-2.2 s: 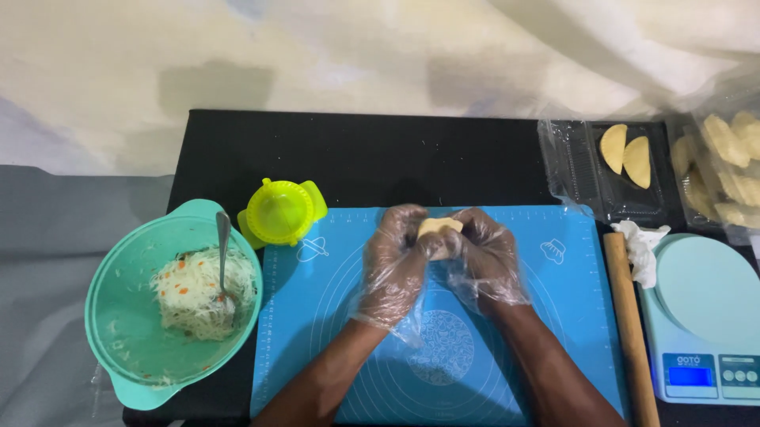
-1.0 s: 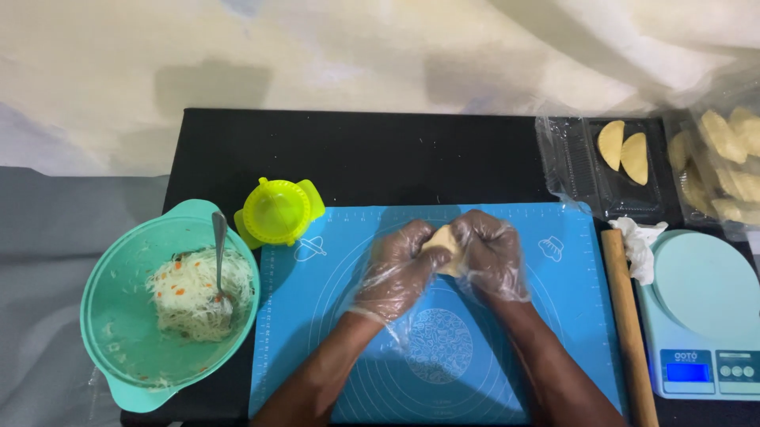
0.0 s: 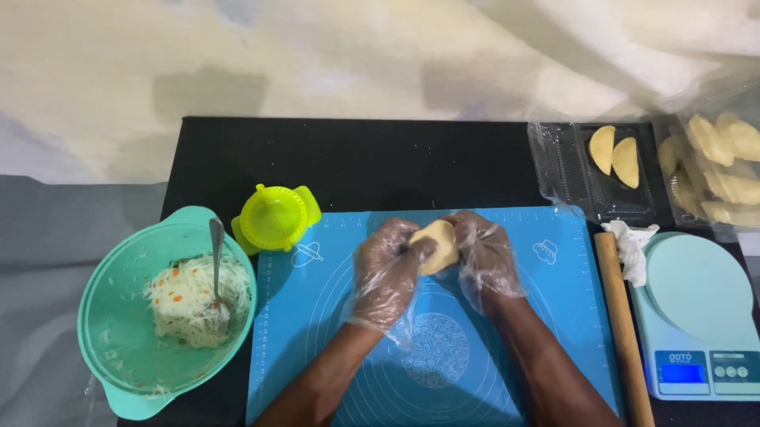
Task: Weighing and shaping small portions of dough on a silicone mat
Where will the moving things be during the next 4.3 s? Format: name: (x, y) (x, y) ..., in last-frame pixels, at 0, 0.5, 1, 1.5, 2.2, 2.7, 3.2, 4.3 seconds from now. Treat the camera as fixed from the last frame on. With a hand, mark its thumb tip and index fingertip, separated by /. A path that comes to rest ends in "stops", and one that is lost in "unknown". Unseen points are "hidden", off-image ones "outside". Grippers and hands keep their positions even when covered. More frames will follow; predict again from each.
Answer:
small piece of pale dough: (436, 246) (433, 239) (437, 242) (428, 241) (436, 247) (424, 242) (417, 239) hidden
left hand: (435, 239)/(427, 232) (426, 229)/(423, 219) (445, 237)/(445, 234) (423, 225)/(426, 224) (435, 232)/(438, 242) (422, 236)/(432, 229) (413, 231)/(422, 216) (447, 261)/(448, 218)
right hand: (434, 226)/(431, 234) (423, 230)/(427, 225) (430, 232)/(436, 254) (413, 241)/(422, 252) (438, 238)/(438, 268) (419, 263)/(431, 244) (424, 259)/(438, 273) (447, 268)/(447, 188)

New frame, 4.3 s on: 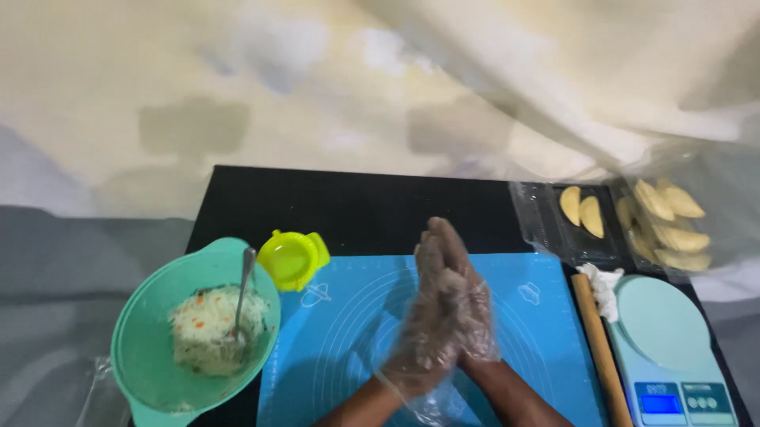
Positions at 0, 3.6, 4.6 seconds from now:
small piece of pale dough: hidden (448, 296) (429, 272)
left hand: (441, 288)/(441, 250) (468, 308)/(460, 272) (425, 276)/(429, 265)
right hand: (446, 278)/(442, 221) (504, 250)/(495, 216) (436, 287)/(437, 279)

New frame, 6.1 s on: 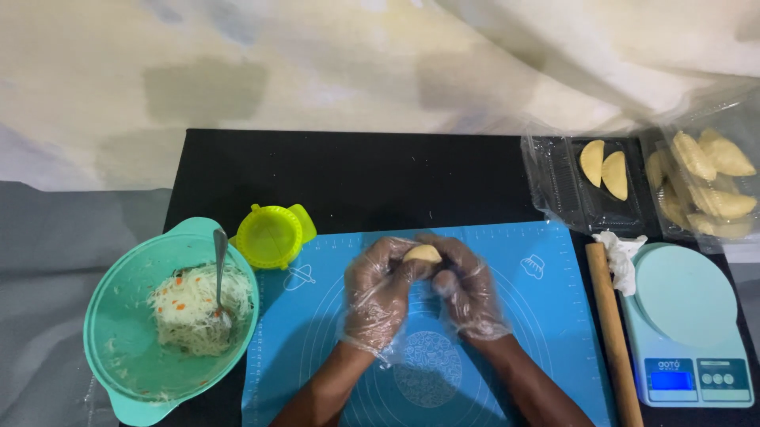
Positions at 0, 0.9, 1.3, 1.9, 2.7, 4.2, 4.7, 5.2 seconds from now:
small piece of pale dough: (422, 254) (434, 253) (432, 267) (430, 263) (424, 267) (438, 267) (438, 271) (426, 260)
left hand: (429, 258)/(424, 251) (441, 261)/(426, 257) (446, 277)/(433, 282) (421, 263)/(422, 273) (427, 254)/(424, 261) (433, 250)/(433, 253) (431, 262)/(431, 264) (427, 253)/(427, 256)
right hand: (433, 263)/(420, 263) (435, 260)/(437, 242) (433, 264)/(436, 271) (423, 280)/(420, 268) (419, 275)/(417, 284) (433, 279)/(432, 268) (445, 260)/(444, 274) (418, 267)/(431, 271)

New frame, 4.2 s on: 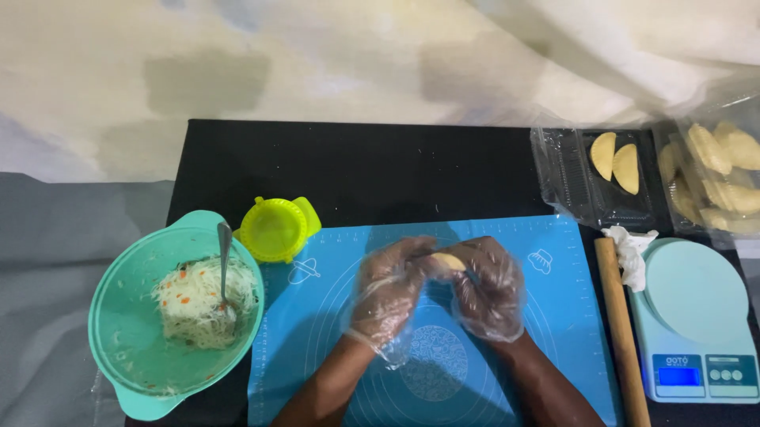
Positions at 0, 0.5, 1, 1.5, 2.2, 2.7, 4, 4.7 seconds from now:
small piece of pale dough: (445, 262) (445, 267) (434, 255) (417, 280) (443, 255) (450, 263) (457, 277) (445, 271)
left hand: (441, 245)/(441, 248) (438, 257)/(439, 259) (435, 248)/(434, 251) (423, 247)/(425, 249) (450, 262)/(448, 253) (434, 262)/(443, 247) (458, 283)/(449, 287) (439, 256)/(437, 259)
right hand: (441, 275)/(440, 264) (453, 256)/(452, 270) (425, 262)/(438, 266) (417, 281)/(426, 290) (441, 250)/(447, 248) (465, 240)/(466, 249) (459, 250)/(455, 251) (450, 253)/(452, 264)

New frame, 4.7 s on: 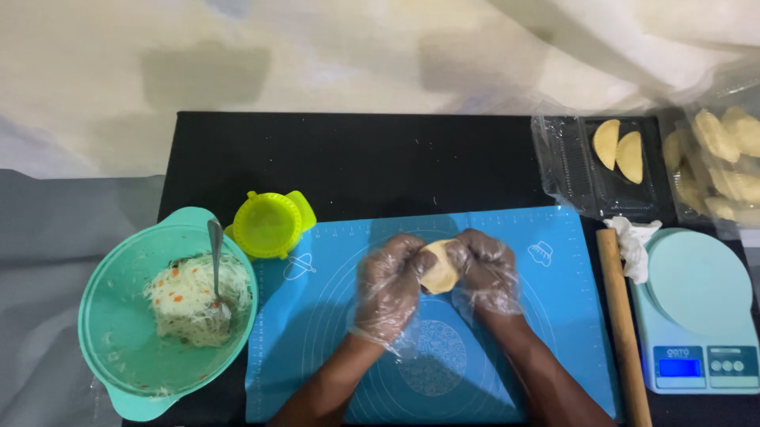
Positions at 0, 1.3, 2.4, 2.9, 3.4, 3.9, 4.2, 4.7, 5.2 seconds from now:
small piece of pale dough: (439, 266) (437, 264) (437, 257) (451, 271) (437, 260) (451, 248) (448, 251) (447, 267) (440, 250)
left hand: (432, 251)/(431, 254) (437, 255)/(434, 253) (445, 256)/(428, 224) (452, 280)/(442, 271) (431, 255)/(429, 257) (457, 277)/(453, 241) (438, 257)/(433, 250) (435, 258)/(429, 269) (448, 254)/(438, 247)
right hand: (444, 248)/(446, 258) (436, 260)/(437, 261) (428, 258)/(431, 248) (433, 251)/(452, 261) (440, 245)/(446, 258) (456, 233)/(453, 227) (463, 256)/(448, 226) (441, 250)/(443, 263) (435, 255)/(442, 260)

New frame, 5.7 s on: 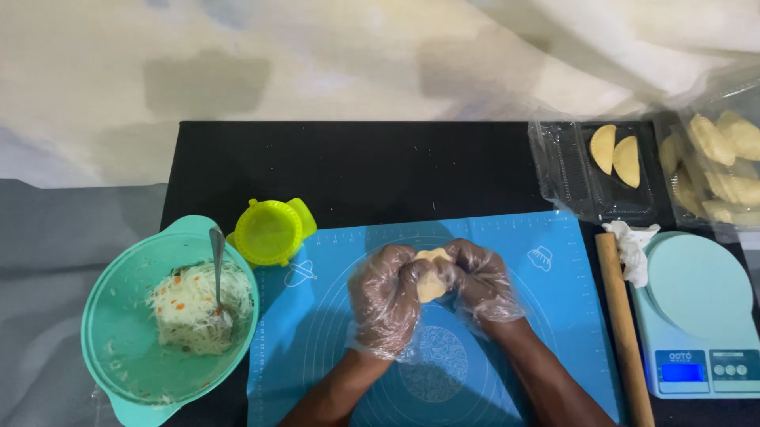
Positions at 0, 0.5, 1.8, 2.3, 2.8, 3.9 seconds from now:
left hand: (427, 257)/(420, 263) (432, 255)/(430, 249) (425, 253)/(418, 246) (434, 258)/(425, 236) (419, 250)/(423, 248) (424, 264)/(425, 268)
right hand: (435, 268)/(433, 263) (441, 249)/(441, 267) (422, 269)/(426, 263) (455, 247)/(455, 272) (433, 257)/(438, 269) (453, 252)/(452, 267)

